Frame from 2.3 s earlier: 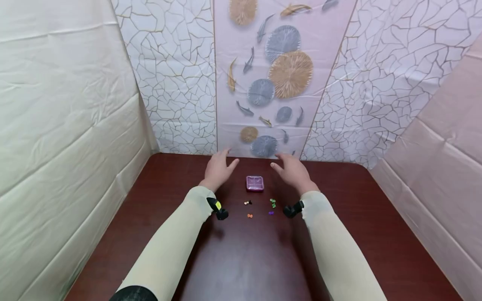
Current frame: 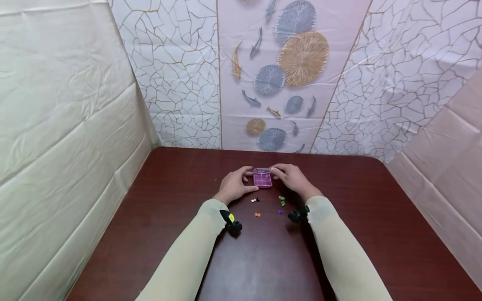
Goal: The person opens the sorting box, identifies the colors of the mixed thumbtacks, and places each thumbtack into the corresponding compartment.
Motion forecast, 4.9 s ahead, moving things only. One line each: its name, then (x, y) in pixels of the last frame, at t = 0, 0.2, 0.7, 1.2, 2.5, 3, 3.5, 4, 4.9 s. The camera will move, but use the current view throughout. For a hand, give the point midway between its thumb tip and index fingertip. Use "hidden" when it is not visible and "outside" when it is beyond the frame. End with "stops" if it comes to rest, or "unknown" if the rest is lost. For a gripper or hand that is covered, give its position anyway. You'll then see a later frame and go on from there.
black thumbtack: (258, 201) (258, 201) (258, 201) (258, 201) (257, 201) (257, 201) (259, 185) hidden hidden
right hand: (274, 168) (274, 165) (272, 164) (270, 189) (262, 200) (261, 201) (263, 183) (261, 173) (259, 173)

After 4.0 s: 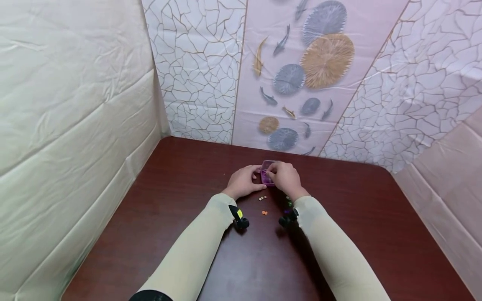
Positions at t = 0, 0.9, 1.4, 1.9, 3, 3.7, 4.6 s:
black thumbtack: (265, 197) (265, 197) (265, 197) (265, 197) (265, 197) (272, 175) (270, 174)
right hand: (272, 173) (269, 172) (269, 171) (279, 176) (270, 195) (276, 175) (275, 172)

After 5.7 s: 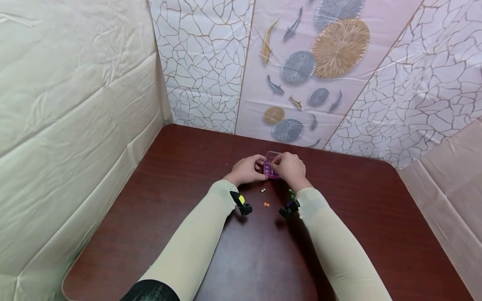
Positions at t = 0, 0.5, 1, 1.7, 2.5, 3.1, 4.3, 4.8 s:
white thumbtack: (264, 190) (264, 190) (264, 190) (264, 190) (264, 190) (265, 188) (269, 168) (268, 167)
right hand: (277, 165) (275, 165) (275, 166) (276, 165) (277, 173) (269, 188) (275, 166) (274, 167)

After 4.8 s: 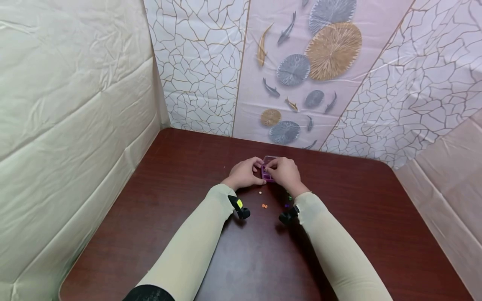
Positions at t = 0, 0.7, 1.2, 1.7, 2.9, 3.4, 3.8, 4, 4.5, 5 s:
white thumbtack: (260, 192) (260, 192) (260, 192) (260, 192) (260, 192) (261, 193) (261, 193) (265, 185) (276, 168) (273, 170)
right hand: (271, 168) (270, 170) (271, 170) (270, 171) (267, 191) (266, 193) (265, 192) (269, 185) (281, 169) (278, 169)

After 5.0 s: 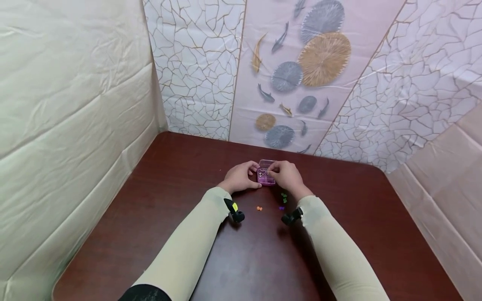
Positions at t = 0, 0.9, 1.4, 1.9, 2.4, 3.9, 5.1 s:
right hand: (273, 171) (269, 172) (270, 173) (270, 172) (269, 177) (263, 207) (261, 207)

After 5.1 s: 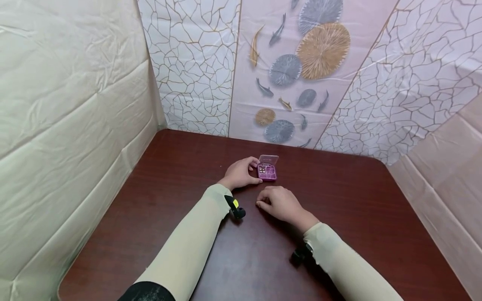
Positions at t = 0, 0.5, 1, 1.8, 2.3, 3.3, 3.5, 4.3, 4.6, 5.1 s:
orange thumbtack: hidden (258, 200) (263, 173) (259, 172) hidden hidden (260, 173) stops
right hand: (261, 203) (264, 198) (268, 174) (266, 173) (266, 173) (265, 173) (268, 173) (265, 205) stops

